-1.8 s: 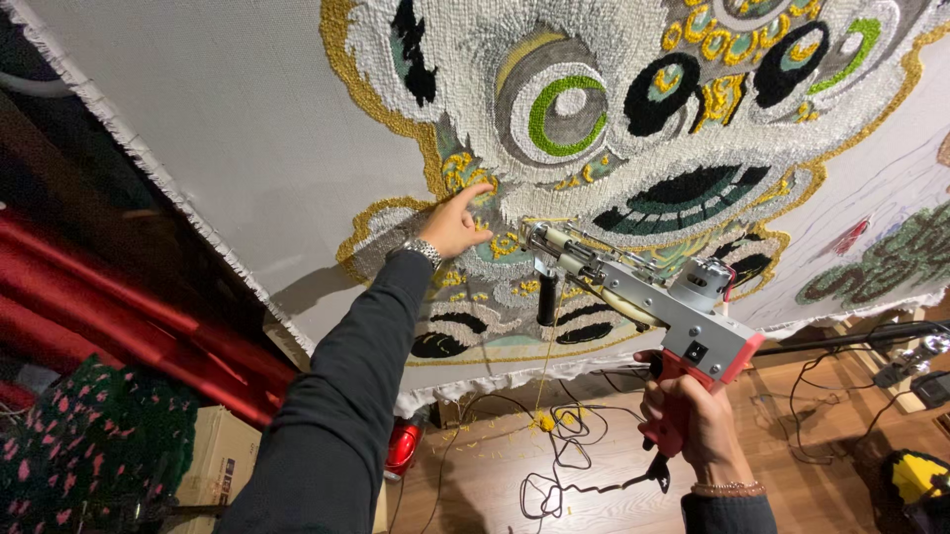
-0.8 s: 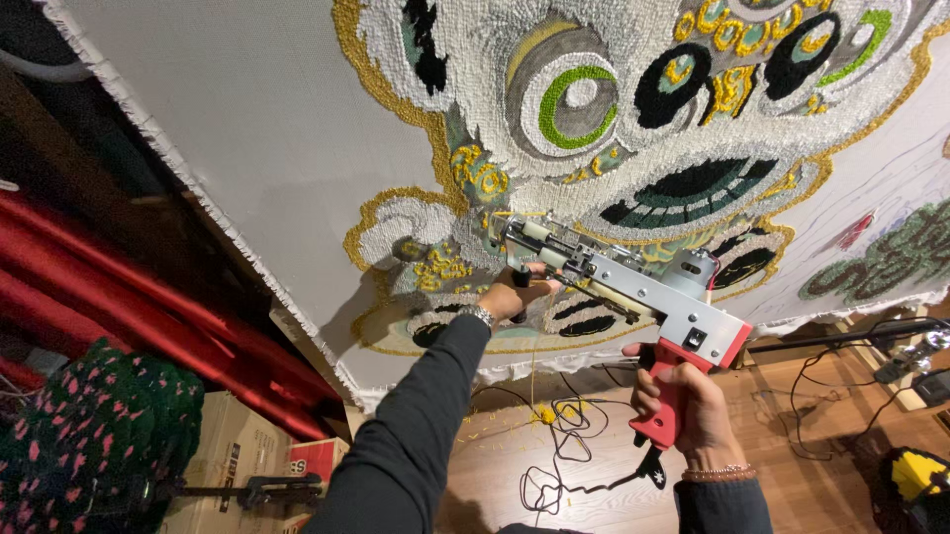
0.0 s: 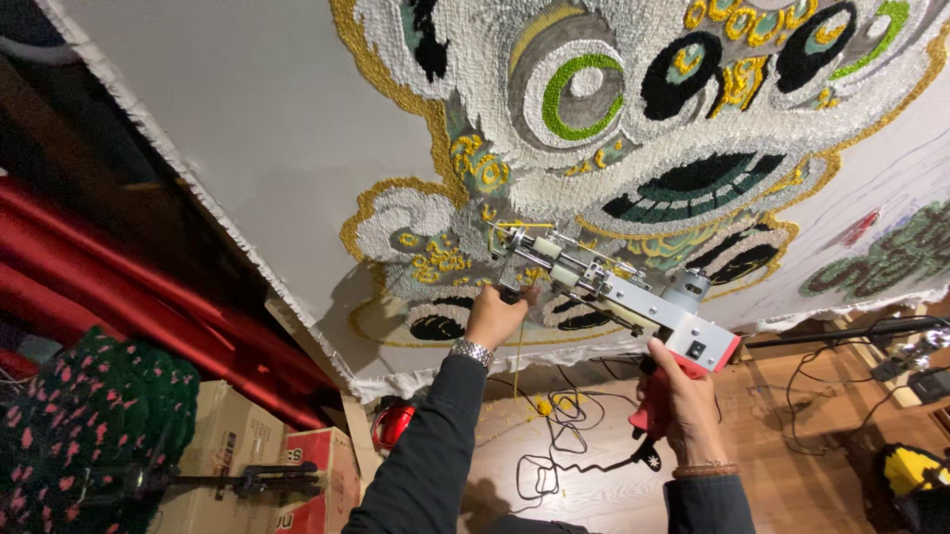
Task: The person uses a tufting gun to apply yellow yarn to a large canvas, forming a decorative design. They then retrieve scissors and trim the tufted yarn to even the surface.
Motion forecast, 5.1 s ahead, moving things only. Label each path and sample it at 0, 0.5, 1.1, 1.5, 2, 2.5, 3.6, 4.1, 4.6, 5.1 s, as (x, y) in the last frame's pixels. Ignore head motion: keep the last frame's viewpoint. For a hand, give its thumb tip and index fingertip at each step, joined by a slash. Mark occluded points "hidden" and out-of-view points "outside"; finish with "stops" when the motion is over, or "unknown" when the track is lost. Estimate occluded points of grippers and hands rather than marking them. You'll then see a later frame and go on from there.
silver and red tufting gun: (650, 307) (649, 306) (651, 305) (646, 292) (653, 251) (651, 246) (634, 192) (620, 194) (611, 199) (607, 195)
left hand: (528, 300)/(524, 299) (534, 302)/(524, 306) (534, 303)/(528, 307) (532, 295)/(532, 288) (558, 264)/(554, 260) (562, 248)/(554, 262) (515, 218)/(516, 220) (514, 198)/(505, 207) (508, 204)/(506, 207) (505, 204)/(502, 214)
right hand: (655, 346)/(654, 355) (656, 344)/(656, 352) (657, 341)/(656, 352) (662, 341)/(646, 345) (684, 304)/(694, 279) (708, 286)/(703, 254) (687, 199)/(670, 159) (681, 190)/(651, 152) (673, 181)/(640, 155) (682, 179)/(634, 153)

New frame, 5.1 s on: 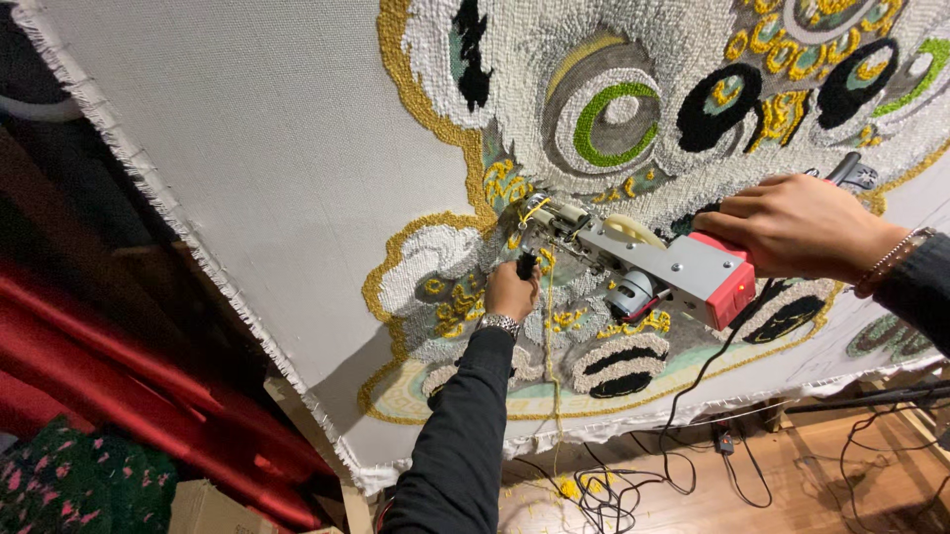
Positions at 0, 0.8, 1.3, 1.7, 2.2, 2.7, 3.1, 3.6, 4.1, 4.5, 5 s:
silver and red tufting gun: (650, 260) (658, 254) (659, 243) (653, 250) (641, 270) (640, 276) (659, 307) (704, 322) (709, 337) (685, 337) (681, 337)
left hand: (535, 270)/(531, 280) (530, 276)/(519, 279) (528, 276)/(517, 274) (519, 271)/(509, 274) (514, 275)/(497, 280) (505, 280)/(488, 284) (546, 301)/(527, 297) (585, 315)/(590, 314) (587, 326)/(593, 326) (561, 343)/(568, 344) (572, 334)/(566, 334)
right hand: (743, 241)/(687, 216) (717, 272)/(697, 228) (718, 271)/(697, 229) (708, 293)/(694, 241) (695, 314)/(694, 293) (677, 335)/(684, 322) (672, 367)/(678, 352) (724, 391)/(702, 365) (727, 413)/(702, 385) (701, 412)/(680, 393) (693, 411)/(674, 391)

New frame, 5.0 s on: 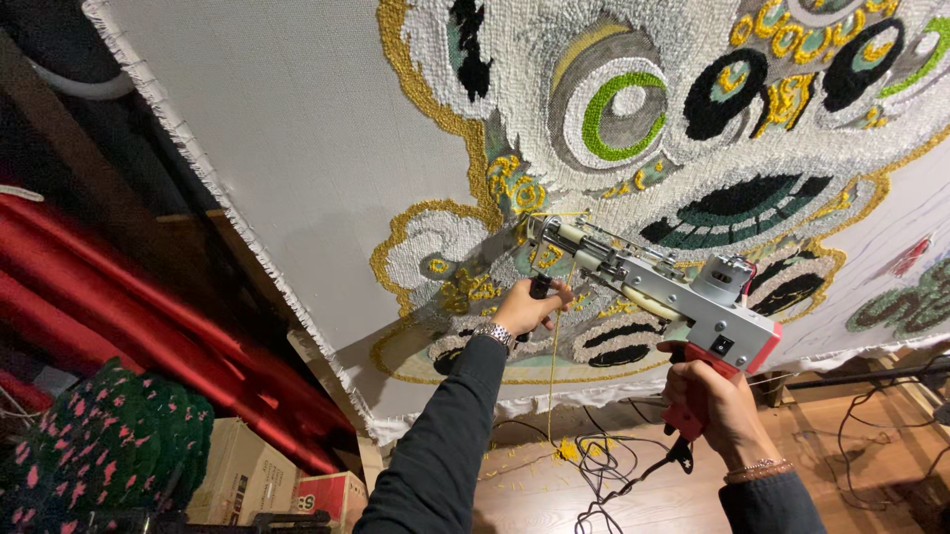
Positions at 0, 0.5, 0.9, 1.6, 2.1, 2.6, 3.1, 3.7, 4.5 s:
silver and red tufting gun: (675, 298) (679, 303) (671, 292) (673, 273) (659, 249) (663, 221) (665, 214) (657, 250) (701, 321)
left hand: (570, 295)/(566, 296) (573, 294)/(568, 295) (563, 286)/(560, 287) (566, 274)/(566, 278) (550, 238)/(522, 254) (543, 226)/(535, 240) (544, 223)/(537, 236) (516, 244)/(533, 242) (582, 303)/(593, 306)
right hand: (681, 368)/(664, 350) (686, 373)/(672, 360) (674, 359)/(656, 342) (681, 329)/(678, 316) (707, 277)/(700, 223) (716, 245)/(702, 202) (716, 242)/(701, 193) (699, 284)/(695, 230) (735, 384)/(740, 363)

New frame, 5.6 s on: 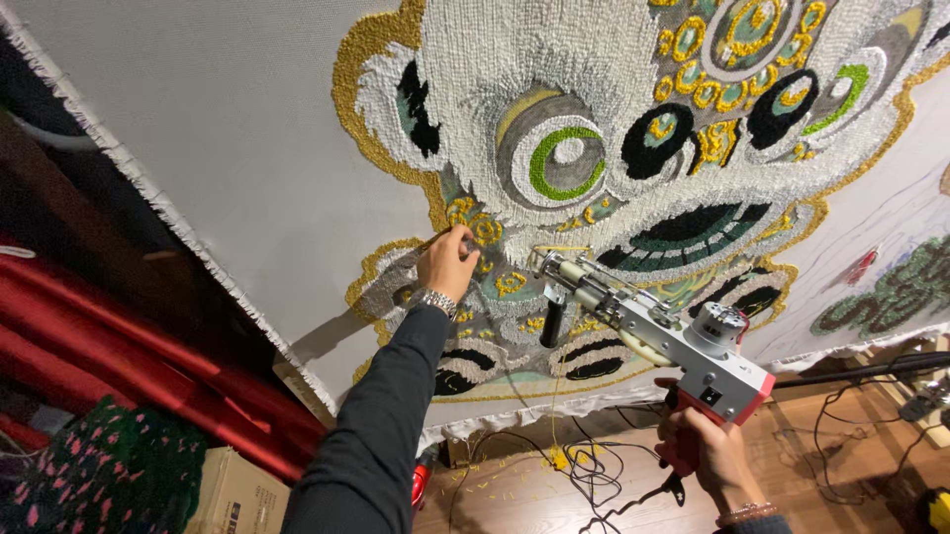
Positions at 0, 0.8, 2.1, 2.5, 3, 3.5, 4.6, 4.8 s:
silver and red tufting gun: (671, 343) (665, 369) (945, 518) outside outside outside outside outside
left hand: (477, 254)/(469, 241) (566, 343)/(565, 327) (726, 500)/(725, 471) outside/(798, 515) (853, 531)/(845, 506) (791, 505)/(796, 479) (935, 338)/(924, 332) outside
right hand: (679, 414)/(660, 382) (676, 437)/(655, 420) outside outside outside outside outside outside

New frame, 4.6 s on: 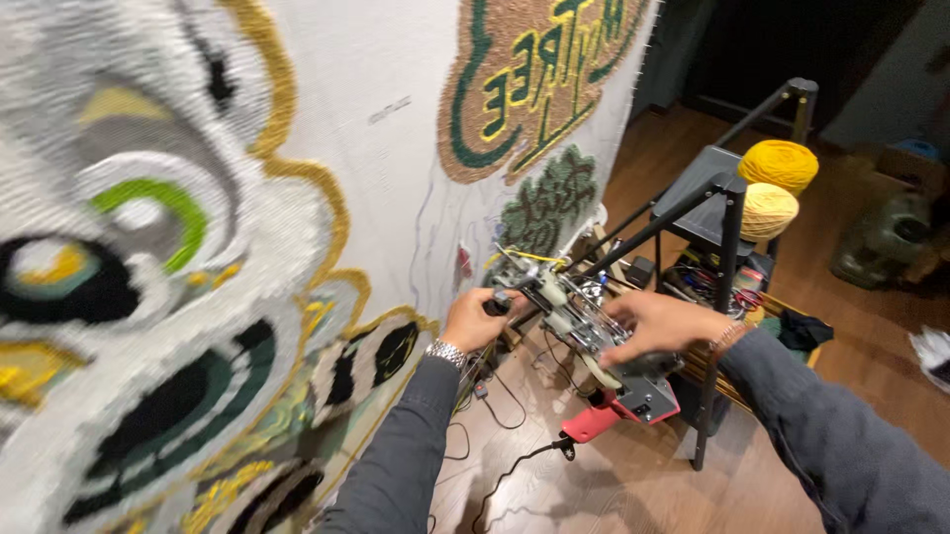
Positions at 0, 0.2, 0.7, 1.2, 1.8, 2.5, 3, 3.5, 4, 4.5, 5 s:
silver and red tufting gun: (597, 347) (632, 342) (668, 369) (635, 322) (624, 323) (622, 333) (616, 325) (649, 302) (649, 302) (649, 302) hidden
left hand: (522, 308)/(519, 299) (574, 294)/(560, 290) (632, 319)/(635, 282) (599, 305)/(595, 284) (587, 310)/(581, 290) (593, 311)/(588, 292) (613, 302)/(610, 292) (652, 274)/(655, 267) (648, 269)/(648, 262) (576, 252)/(576, 247) (323, 532)/(338, 524)
right hand: (609, 364)/(604, 334) (640, 361)/(638, 336) (661, 385)/(664, 374) (627, 341)/(646, 340) (611, 337)/(630, 336) (608, 347)/(623, 350) (614, 341)/(629, 335) (711, 312)/(705, 312) (717, 279)/(712, 282) (601, 265)/(588, 263) (422, 334)/(403, 359)

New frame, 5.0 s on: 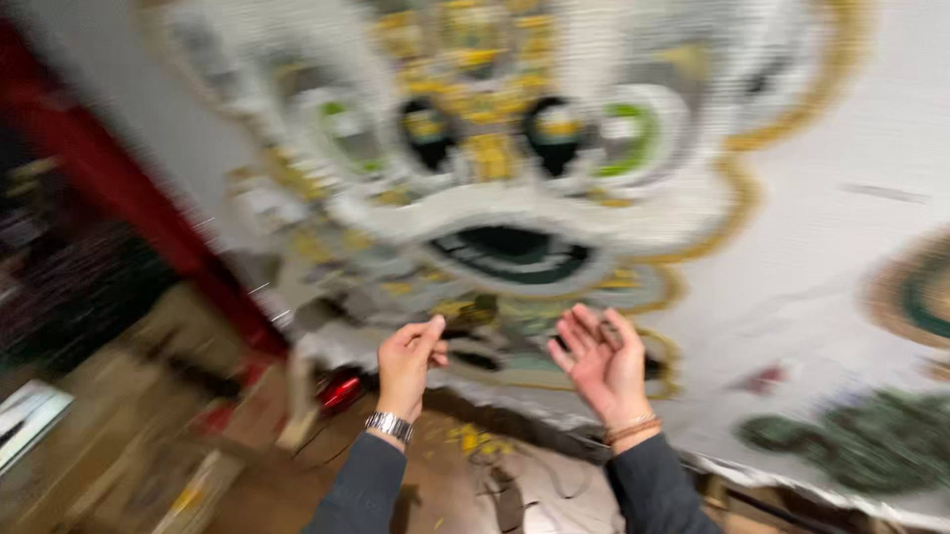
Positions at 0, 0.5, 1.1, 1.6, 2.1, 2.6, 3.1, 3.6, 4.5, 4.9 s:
small metal scissors: hidden hidden outside outside outside outside outside (1, 453) outside outside
left hand: (434, 321)/(442, 331) (141, 440)/(154, 437) outside outside outside outside outside outside outside outside
right hand: (610, 314)/(579, 312) (308, 290)/(293, 304) (52, 383)/(51, 406) (110, 433)/(114, 429) (155, 397)/(152, 398) (152, 395)/(164, 395) (138, 394)/(160, 379) (149, 387)/(161, 374) outside outside

